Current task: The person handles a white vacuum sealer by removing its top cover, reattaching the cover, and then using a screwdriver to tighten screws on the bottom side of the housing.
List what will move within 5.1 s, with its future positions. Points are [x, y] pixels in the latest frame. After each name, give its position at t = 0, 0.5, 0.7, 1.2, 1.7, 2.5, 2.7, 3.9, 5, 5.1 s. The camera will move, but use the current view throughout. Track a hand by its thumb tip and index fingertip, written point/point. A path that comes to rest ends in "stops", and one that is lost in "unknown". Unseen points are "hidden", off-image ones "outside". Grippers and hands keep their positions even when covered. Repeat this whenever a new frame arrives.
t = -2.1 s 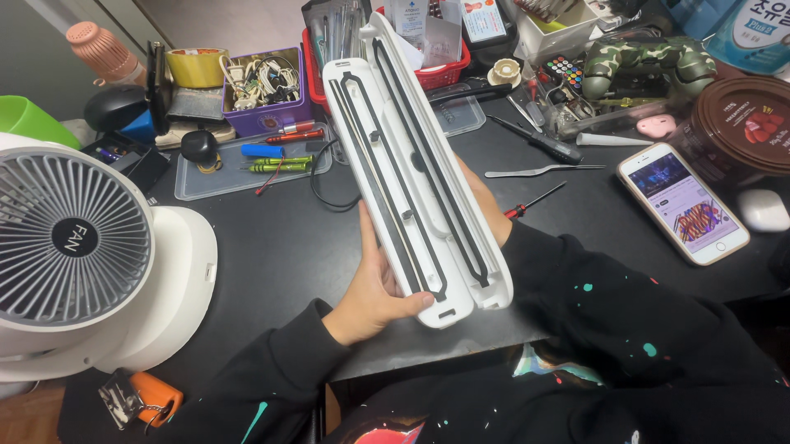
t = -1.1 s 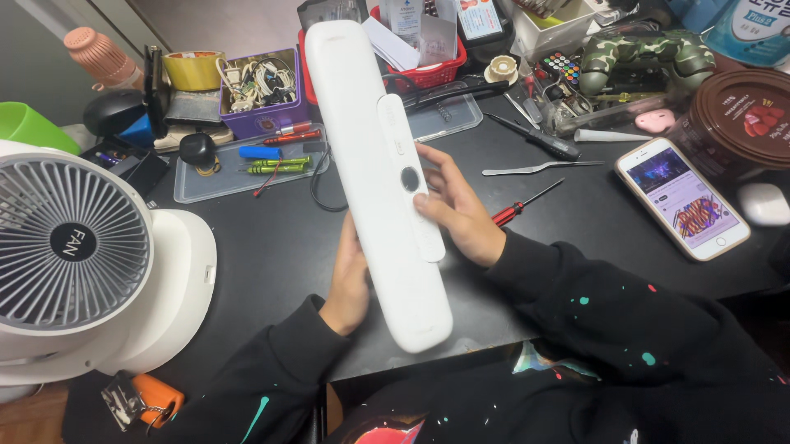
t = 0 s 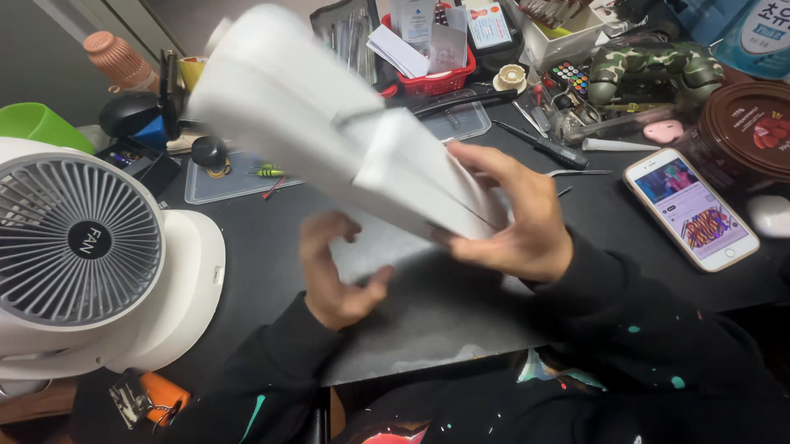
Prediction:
white vacuum sealer: [358, 142] [412, 209] [413, 209] [412, 212] [412, 214] [409, 211] [413, 203] [429, 225] [473, 201] [476, 198]
left hand: [393, 272]/[345, 227] [409, 251]/[395, 207] [409, 252]/[391, 201] [407, 255]/[388, 206] [407, 258]/[388, 209] [405, 257]/[383, 207] [396, 246]/[362, 195] [363, 195]/[340, 226] [390, 189]/[406, 202] [393, 188]/[409, 193]
right hand: [437, 238]/[457, 144] [429, 256]/[408, 211] [428, 254]/[407, 217] [424, 254]/[410, 223] [427, 258]/[416, 230] [425, 251]/[420, 236] [447, 233]/[451, 208] [520, 249]/[533, 191] [602, 194]/[674, 79] [627, 155]/[619, 90]

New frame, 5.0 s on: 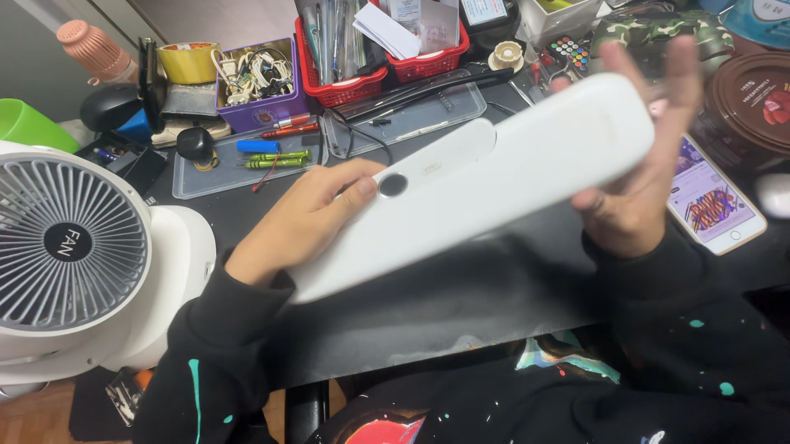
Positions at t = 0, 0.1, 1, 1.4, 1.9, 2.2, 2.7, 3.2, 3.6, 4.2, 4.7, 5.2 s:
white vacuum sealer: [463, 191] [466, 187] [485, 179] [493, 191] [460, 214] [434, 221] [467, 202] [415, 164] [420, 204] [436, 221] [436, 232] [443, 237]
red-handled screwdriver: hidden hidden hidden hidden [527, 197] [527, 197] [527, 197] [496, 217] [499, 217] [532, 210] [508, 198] [494, 198]
left hand: [374, 181]/[394, 194] [377, 180]/[396, 184] [398, 207]/[398, 166] [405, 243]/[383, 146] [396, 192]/[384, 148] [383, 178]/[361, 124] [431, 248]/[422, 167] [378, 226]/[391, 138] [362, 239]/[408, 170] [380, 244]/[429, 187] [388, 249]/[442, 191] [401, 212]/[430, 193]
right hand: [600, 179]/[678, 53] [627, 137]/[619, 66] [601, 182]/[603, 104] [618, 169]/[531, 144] [591, 312]/[589, 292] [506, 389]/[519, 404] [462, 365]/[454, 367] [494, 206]/[488, 207] [515, 220]/[504, 206] [555, 209]/[527, 205] [517, 206]/[505, 191] [487, 203]/[491, 185]

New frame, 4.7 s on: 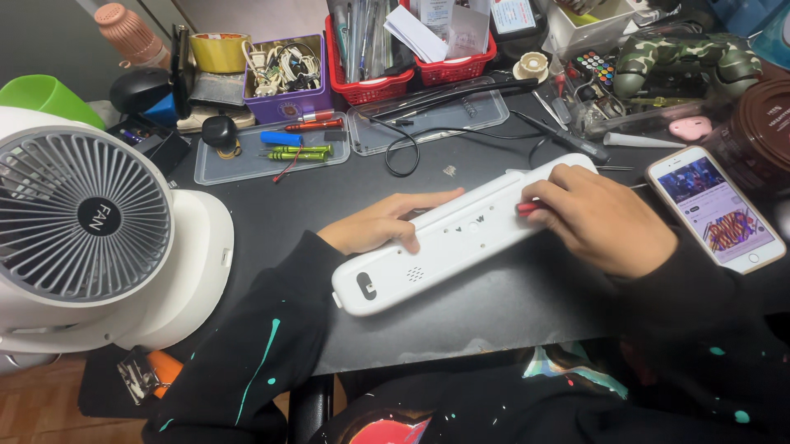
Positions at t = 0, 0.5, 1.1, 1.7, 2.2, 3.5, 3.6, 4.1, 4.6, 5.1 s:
white vacuum sealer: [459, 234] [464, 240] [465, 241] [465, 241] [465, 241] [465, 241] [465, 241] [467, 242] [478, 225] [490, 212]
red-handled screwdriver: [533, 206] [519, 205] [517, 199] [518, 199] [517, 199] [516, 198] [516, 199] [501, 240] [522, 234] [541, 222]
left hand: [412, 247]/[467, 195] [424, 212]/[454, 195] [354, 148]/[355, 144] [360, 148]/[356, 146] [363, 147]/[360, 147] [360, 142]/[361, 140] [362, 143]/[362, 144] [383, 166]/[377, 167] [378, 166]/[375, 170] [388, 214]/[391, 209]
right hand: [540, 215]/[528, 199] [509, 210]/[514, 192] [508, 205]/[512, 191] [505, 206]/[513, 191] [505, 205]/[512, 192] [506, 205]/[513, 192] [506, 204]/[513, 192] [477, 271]/[480, 217] [490, 249]/[491, 198] [502, 232]/[506, 190]

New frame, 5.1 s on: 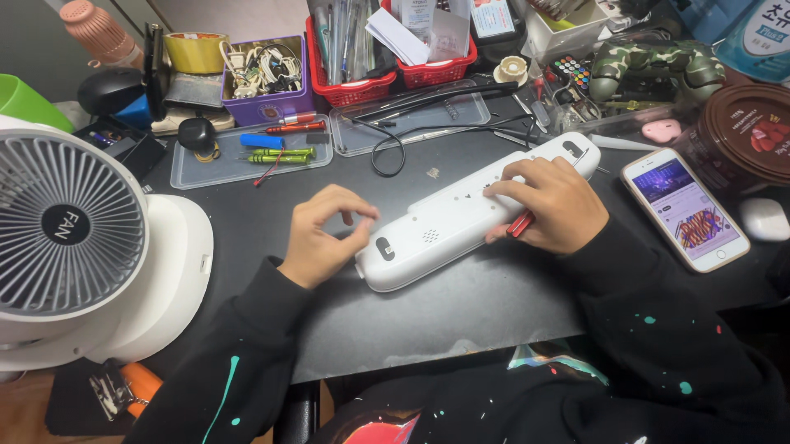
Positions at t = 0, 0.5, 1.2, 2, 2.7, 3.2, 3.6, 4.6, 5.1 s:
red-handled screwdriver: [523, 222] [522, 222] [522, 223] [521, 222] [532, 167] [431, 183] [426, 176] [416, 194] [387, 214]
left hand: [373, 217]/[375, 211] [383, 244]/[390, 243] [388, 248]/[391, 250] [381, 254]/[394, 248] [396, 292]/[406, 221] [398, 293]/[403, 219] [396, 284]/[403, 219] [400, 283]/[405, 221] [404, 282]/[409, 215]
right hand: [487, 232]/[489, 191] [485, 232]/[489, 189] [484, 231]/[487, 188] [484, 231]/[488, 188] [503, 184]/[505, 156] [399, 203]/[420, 153] [418, 184]/[431, 132] [410, 210]/[409, 148] [366, 233]/[355, 175]

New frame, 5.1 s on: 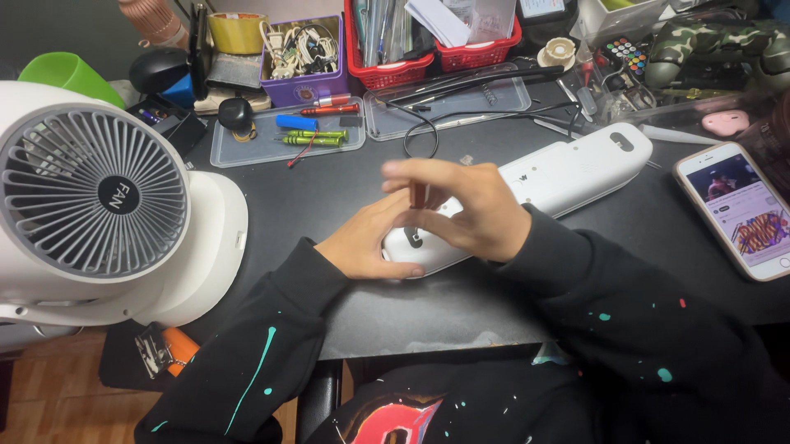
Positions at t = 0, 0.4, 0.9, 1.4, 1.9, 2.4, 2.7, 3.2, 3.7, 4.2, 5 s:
left hand: [431, 270]/[440, 203] [433, 271]/[439, 200] [428, 266]/[434, 208] [423, 268]/[434, 207] [420, 268]/[427, 193] [420, 269]/[427, 197] [420, 268]/[423, 217] [422, 267]/[430, 219] [419, 268]/[426, 207] [421, 268]/[425, 206] [421, 274]/[432, 206]
right hand: [396, 218]/[389, 158] [416, 198]/[388, 158] [400, 211]/[389, 171] [405, 201]/[354, 201] [417, 196]/[381, 178] [412, 211]/[381, 188] [426, 213]/[374, 198] [411, 228]/[384, 222] [417, 189]/[379, 198] [404, 204]/[390, 192] [404, 203]/[369, 187]

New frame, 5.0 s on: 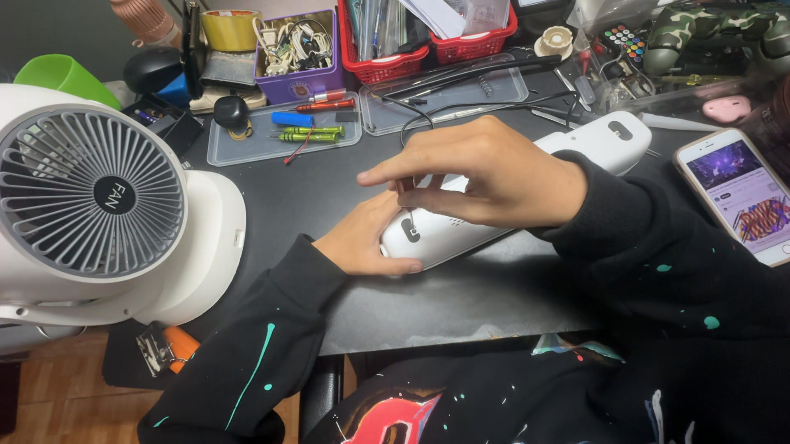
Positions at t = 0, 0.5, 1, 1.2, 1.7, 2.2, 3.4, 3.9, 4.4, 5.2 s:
white vacuum sealer: [512, 192] [514, 192] [509, 188] [506, 188] [505, 186] [508, 189] [480, 186] [481, 188] [483, 187] [472, 185]
red-handled screwdriver: [406, 187] [409, 184] [409, 162] [415, 132] [587, 137] [585, 145] [631, 138] [636, 143] [618, 141] [615, 142]
left hand: [421, 267]/[431, 199] [419, 271]/[427, 205] [410, 257]/[419, 188] [406, 248]/[413, 198] [402, 240]/[408, 194] [419, 253]/[416, 190] [396, 233]/[402, 188] [397, 232]/[401, 187] [402, 234]/[407, 190] [419, 214]/[424, 178]
right hand: [401, 196]/[364, 180] [402, 182]/[372, 172] [403, 156]/[378, 139] [418, 118]/[401, 91] [473, 208]/[469, 170] [480, 213]/[468, 184] [518, 191]/[512, 151] [529, 182]/[526, 149] [498, 199]/[498, 164] [501, 198]/[502, 160]

